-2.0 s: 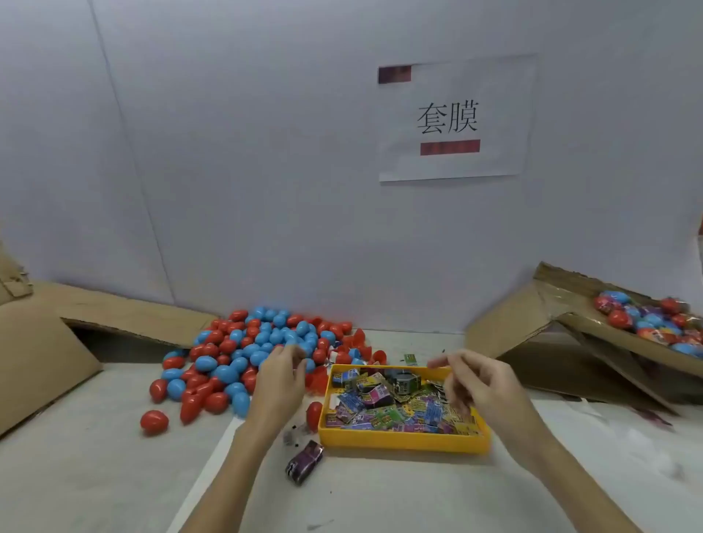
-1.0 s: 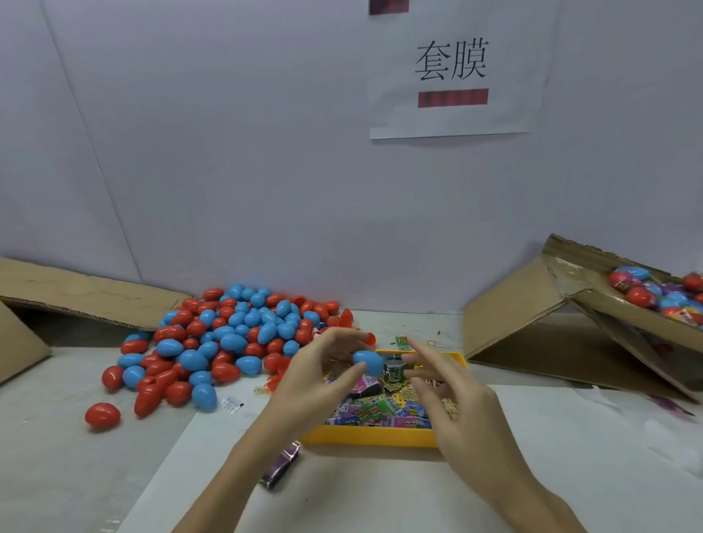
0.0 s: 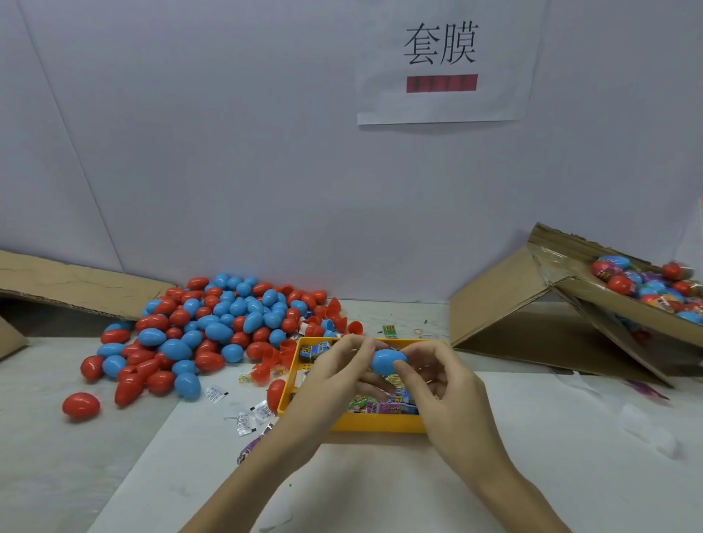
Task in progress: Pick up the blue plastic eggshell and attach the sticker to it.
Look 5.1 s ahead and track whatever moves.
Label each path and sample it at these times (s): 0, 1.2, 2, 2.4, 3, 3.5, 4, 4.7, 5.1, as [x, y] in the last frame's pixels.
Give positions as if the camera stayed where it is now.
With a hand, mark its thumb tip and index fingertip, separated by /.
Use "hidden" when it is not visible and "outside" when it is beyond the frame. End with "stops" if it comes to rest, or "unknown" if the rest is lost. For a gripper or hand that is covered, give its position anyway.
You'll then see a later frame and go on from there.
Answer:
blue plastic egg: [388, 362] [352, 370] [360, 366] [373, 353] [379, 363] [383, 362] [387, 354] [392, 359] [394, 354]
purple printed sticker sleeve: hidden [392, 372] [391, 378] [411, 367] [397, 361] [397, 356] [402, 354] [404, 364] [405, 363]
left hand: [376, 340]/[389, 345] [387, 376]/[381, 364] [386, 373]/[382, 370] [377, 359]/[379, 330] [387, 371]/[385, 347] [387, 371]/[387, 338] [394, 370]/[389, 336] [390, 375]/[392, 330] [394, 366]/[397, 327]
right hand: [399, 366]/[400, 356] [403, 378]/[398, 356] [390, 385]/[386, 373] [416, 364]/[409, 365] [419, 354]/[405, 363] [409, 370]/[402, 349] [408, 367]/[400, 349] [409, 357]/[398, 352] [409, 357]/[395, 350]

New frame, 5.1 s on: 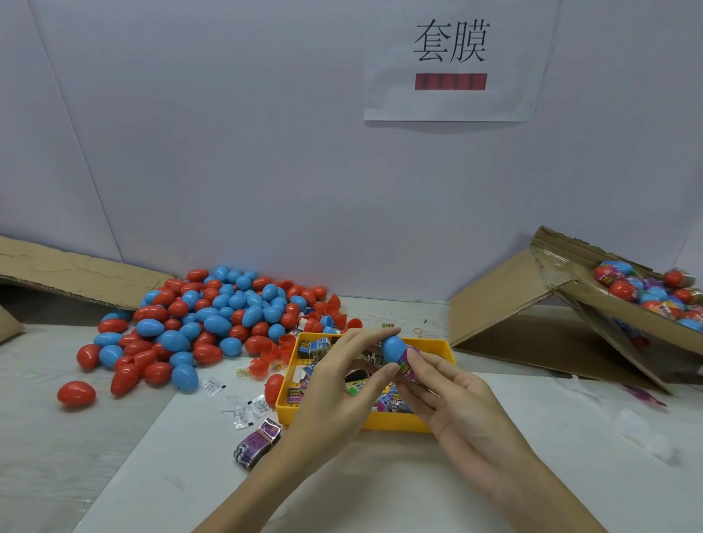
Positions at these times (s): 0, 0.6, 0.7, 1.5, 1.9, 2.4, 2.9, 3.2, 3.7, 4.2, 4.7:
blue plastic egg: [395, 352] [400, 357] [399, 359] [395, 365] [389, 364] [391, 359] [394, 369] [397, 368] [395, 358] [394, 368] [581, 243]
purple printed sticker sleeve: [405, 362] [405, 368] [404, 369] [399, 371] [396, 366] [398, 361] [393, 365] [396, 364] [395, 357] [395, 367] [584, 249]
left hand: [395, 364]/[399, 325] [386, 362]/[400, 333] [385, 360]/[399, 333] [382, 352]/[393, 338] [389, 359]/[387, 343] [391, 360]/[393, 334] [390, 354]/[405, 341] [389, 353]/[404, 341] [388, 355]/[393, 342] [372, 361]/[385, 344] [358, 369]/[365, 358]
right hand: [410, 356]/[395, 348] [405, 355]/[389, 353] [404, 357]/[387, 355] [401, 354]/[380, 364] [395, 377]/[388, 343] [406, 360]/[394, 347] [399, 363]/[381, 354] [401, 357]/[383, 347] [399, 364]/[400, 341] [399, 373]/[395, 354] [552, 249]/[518, 242]

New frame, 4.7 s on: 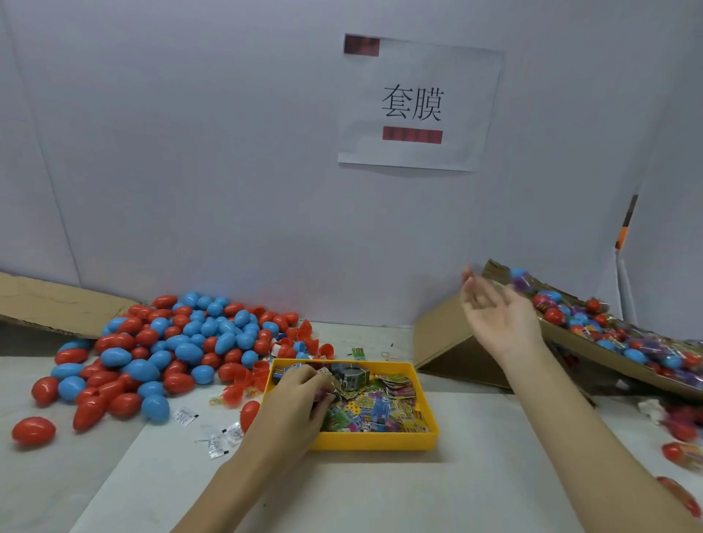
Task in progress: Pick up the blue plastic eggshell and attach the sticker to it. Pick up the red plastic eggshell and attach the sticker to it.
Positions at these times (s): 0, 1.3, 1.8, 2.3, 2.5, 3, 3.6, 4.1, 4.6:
red plastic egg: hidden hidden [348, 373] [351, 376] [350, 378] [332, 375] [335, 381] [332, 384] [325, 379]
blue printed sticker sleeve: hidden hidden hidden hidden hidden [384, 410] [377, 393] [364, 388] [363, 388]
left hand: [332, 392]/[339, 382] [271, 355]/[267, 339] [348, 385]/[350, 351] [342, 367]/[351, 368] [354, 387]/[355, 362] [336, 380]/[336, 363] [341, 381]/[339, 365] [358, 394]/[356, 374] [353, 387]/[349, 378]
right hand: [497, 282]/[471, 275] [390, 366]/[372, 364] [361, 377]/[358, 362] [360, 375]/[355, 367] [361, 374]/[355, 376] [387, 404]/[358, 400] [380, 381]/[371, 375] [372, 377]/[359, 367] [384, 367]/[355, 368]

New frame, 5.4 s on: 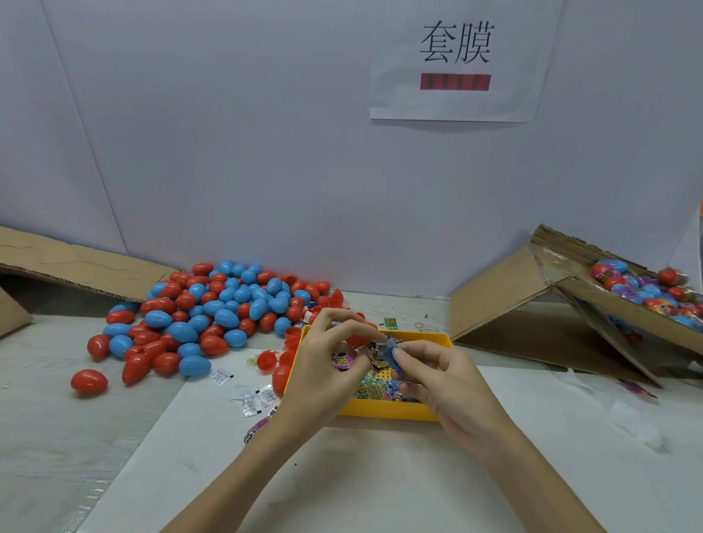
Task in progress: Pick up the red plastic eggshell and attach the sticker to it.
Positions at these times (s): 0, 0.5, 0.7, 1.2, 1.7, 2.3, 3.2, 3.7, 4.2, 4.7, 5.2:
red plastic egg: [360, 335] [352, 337] [366, 335] [370, 337] [377, 344] [379, 344] [381, 337] [382, 339] [387, 342] stops
blue printed sticker sleeve: [391, 354] [380, 345] [389, 352] [394, 361] [401, 350] [393, 338] [395, 344] [391, 358] stops
left hand: [371, 348]/[385, 336] [370, 338]/[379, 332] [375, 342]/[386, 335] [377, 347]/[392, 335] [380, 345]/[381, 327] [381, 348]/[384, 327] [386, 351]/[387, 310] [384, 350]/[383, 301] [380, 347]/[387, 321] stops
right hand: [393, 353]/[387, 350] [419, 323]/[384, 343] [392, 354]/[378, 350] [393, 368]/[381, 362] [401, 347]/[394, 348] [401, 344]/[400, 332] [399, 339]/[392, 332] [390, 341]/[374, 340] stops

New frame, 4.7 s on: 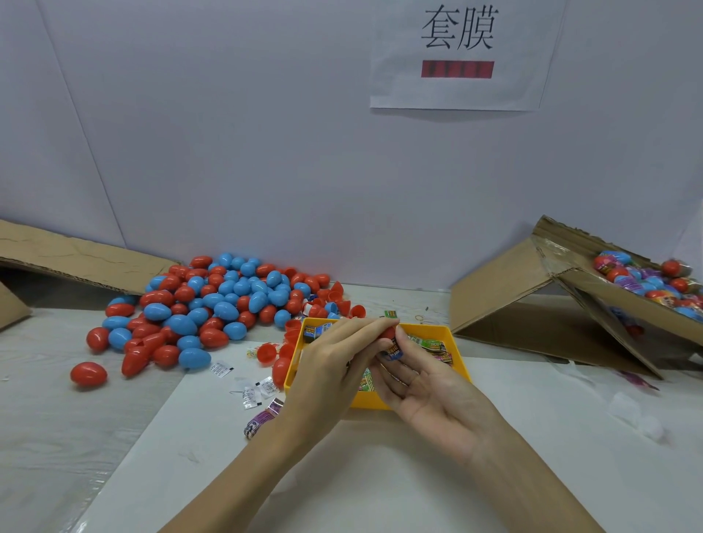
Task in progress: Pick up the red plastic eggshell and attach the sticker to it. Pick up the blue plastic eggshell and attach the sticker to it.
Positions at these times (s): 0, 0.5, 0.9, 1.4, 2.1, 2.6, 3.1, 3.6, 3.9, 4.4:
blue plastic egg: hidden hidden hidden hidden hidden hidden [363, 329] [387, 341] [382, 341] [355, 333]
left hand: [379, 339]/[390, 313] [382, 340]/[390, 318] [382, 356]/[396, 323] [381, 358]/[398, 316] [320, 322]/[319, 321] [241, 334]/[242, 323] [366, 335]/[362, 313] [377, 348]/[387, 315] [377, 341]/[383, 326] [359, 341]/[360, 319]
right hand: [390, 332]/[374, 330] [393, 330]/[375, 328] [384, 335]/[380, 335] [385, 347]/[385, 341] [424, 321]/[401, 318] [420, 332]/[403, 325] [394, 343]/[384, 322] [398, 337]/[390, 344] [400, 334]/[391, 331] [393, 361]/[387, 364]

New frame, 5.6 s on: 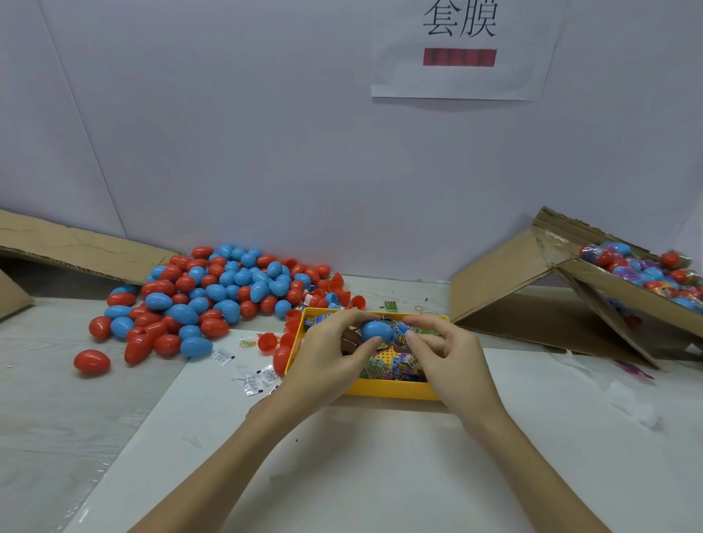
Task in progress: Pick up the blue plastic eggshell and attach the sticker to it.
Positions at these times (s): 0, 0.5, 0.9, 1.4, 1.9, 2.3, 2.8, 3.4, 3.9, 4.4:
blue plastic egg: [377, 332] [378, 335] [380, 328] [381, 328] [382, 326] [381, 323] [390, 317] [393, 327] [391, 335] [392, 343]
blue printed sticker sleeve: [402, 333] [395, 332] [393, 322] [396, 324] [396, 323] [397, 322] [400, 328] [396, 334] [396, 337] [399, 344]
left hand: [378, 335]/[380, 314] [378, 344]/[383, 314] [381, 338]/[382, 306] [381, 338]/[383, 310] [380, 333]/[384, 300] [386, 340]/[381, 304] [389, 330]/[398, 290] [378, 325]/[397, 292] [389, 335]/[399, 311] [387, 363]/[401, 333]
right hand: [409, 332]/[405, 318] [399, 334]/[400, 300] [398, 333]/[412, 296] [395, 334]/[407, 298] [396, 333]/[407, 298] [395, 332]/[400, 308] [404, 319]/[389, 316] [396, 319]/[378, 321] [404, 320]/[382, 325] [384, 348]/[387, 329]

